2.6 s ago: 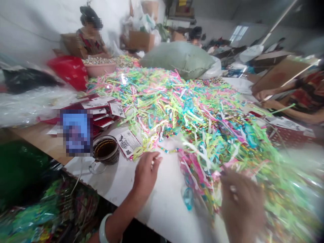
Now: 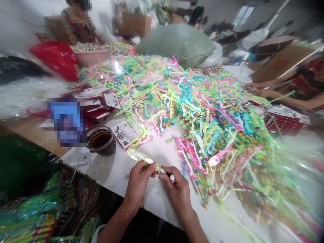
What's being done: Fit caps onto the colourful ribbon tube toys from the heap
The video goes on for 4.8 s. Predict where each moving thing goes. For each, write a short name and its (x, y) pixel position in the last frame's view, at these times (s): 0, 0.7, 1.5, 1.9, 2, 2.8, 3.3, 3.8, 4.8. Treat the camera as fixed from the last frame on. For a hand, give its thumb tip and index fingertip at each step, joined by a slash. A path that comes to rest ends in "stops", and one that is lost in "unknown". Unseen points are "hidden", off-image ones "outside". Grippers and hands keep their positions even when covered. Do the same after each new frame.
pink ribbon tube toy: (145, 140) (149, 139) (153, 150) (154, 153) (162, 151) (153, 160) (151, 160) (165, 153) hidden
yellow-green ribbon tube toy: hidden hidden hidden hidden hidden hidden (144, 143) (144, 143) (151, 158)
handful of small caps: (172, 178) hidden hidden hidden hidden (170, 178) (171, 178) (184, 174) (172, 165)
left hand: (157, 163)/(156, 167) (148, 144)/(150, 139) (147, 152)/(149, 152) (151, 155)/(152, 151) (149, 155)/(150, 151) (155, 160)/(156, 162) (158, 161)/(158, 164) (153, 157)/(154, 157) (151, 157)/(156, 157)
right hand: (163, 175)/(162, 170) (206, 155)/(205, 143) (169, 149)/(167, 149) (162, 152)/(163, 157) (169, 149)/(171, 154) (163, 173)/(159, 169) (164, 175)/(159, 170) (182, 168)/(180, 160) (163, 161)/(162, 160)

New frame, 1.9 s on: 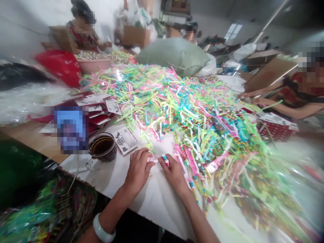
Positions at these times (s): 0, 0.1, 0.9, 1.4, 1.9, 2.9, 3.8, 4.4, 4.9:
pink ribbon tube toy: (156, 159) (163, 157) (155, 166) (153, 166) (166, 159) hidden hidden hidden hidden
yellow-green ribbon tube toy: hidden hidden hidden (146, 148) (146, 148) (152, 164) (150, 165) (152, 164) hidden
handful of small caps: hidden hidden (171, 184) (172, 185) (185, 180) (174, 171) hidden hidden hidden
left hand: (152, 161)/(153, 157) (150, 161)/(151, 157) (157, 166)/(157, 168) (159, 167)/(159, 170) (155, 163)/(156, 163) (152, 163)/(157, 163) (156, 166)/(156, 175) (161, 168)/(160, 178) (157, 158)/(156, 147)
right hand: (163, 158)/(164, 163) (170, 155)/(172, 160) (165, 179)/(160, 175) (165, 181)/(160, 176) (183, 174)/(181, 166) (164, 167)/(163, 166) (163, 177)/(157, 181) (166, 178)/(164, 188) (182, 142)/(178, 135)

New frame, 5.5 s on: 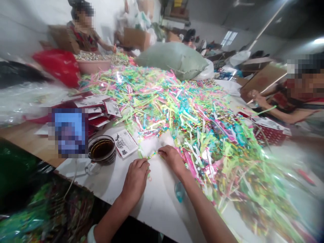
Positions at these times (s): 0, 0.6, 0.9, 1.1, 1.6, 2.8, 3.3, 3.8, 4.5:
green ribbon tube toy: (148, 157) (150, 161) (148, 163) (148, 165) (144, 176) (144, 174) (146, 173) (147, 174) hidden
handful of small caps: hidden (165, 159) (162, 159) (153, 159) (156, 156) (164, 181) (170, 188) (171, 188) (222, 178)
left hand: (148, 170)/(151, 166) (146, 171)/(149, 168) (146, 171)/(148, 170) (146, 171)/(148, 171) (144, 171)/(147, 170) (154, 174)/(155, 176) (155, 172)/(154, 174) (156, 173)/(156, 176) (156, 135)/(154, 124)
right hand: (160, 153)/(158, 152) (166, 162)/(165, 160) (166, 160)/(164, 158) (155, 162)/(154, 161) (162, 156)/(159, 155) (160, 182)/(158, 179) (164, 186)/(161, 183) (163, 185)/(160, 185) (212, 171)/(214, 161)

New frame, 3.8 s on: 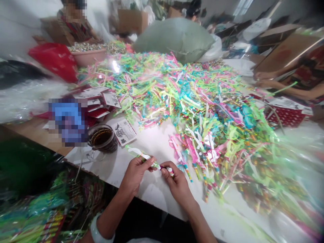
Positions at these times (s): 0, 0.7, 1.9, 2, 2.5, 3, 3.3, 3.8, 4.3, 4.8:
yellow-green ribbon tube toy: hidden hidden (153, 146) (146, 152) (150, 157) (150, 157) (150, 158) (163, 151) hidden hidden
blue ribbon tube toy: hidden hidden (146, 134) (146, 134) (146, 134) (146, 134) (146, 134) (146, 134) (154, 151) (143, 152)
handful of small caps: (170, 171) (223, 160) (166, 158) (163, 164) (174, 169) (171, 169) (170, 168) (184, 164) (171, 153) (168, 164)
left hand: (155, 157)/(156, 160) (156, 122)/(153, 111) (153, 151)/(151, 147) (155, 152)/(157, 151) (157, 157)/(157, 158) (157, 157)/(157, 160) (157, 157)/(157, 160) (155, 153)/(156, 153) (145, 155)/(147, 154) (152, 154)/(153, 155)
right hand: (162, 168)/(160, 168) (213, 153)/(215, 143) (170, 157)/(161, 151) (165, 161)/(159, 155) (166, 169)/(165, 168) (164, 169)/(164, 167) (164, 168)/(163, 167) (183, 162)/(182, 158) (167, 151)/(165, 145) (162, 165)/(162, 160)

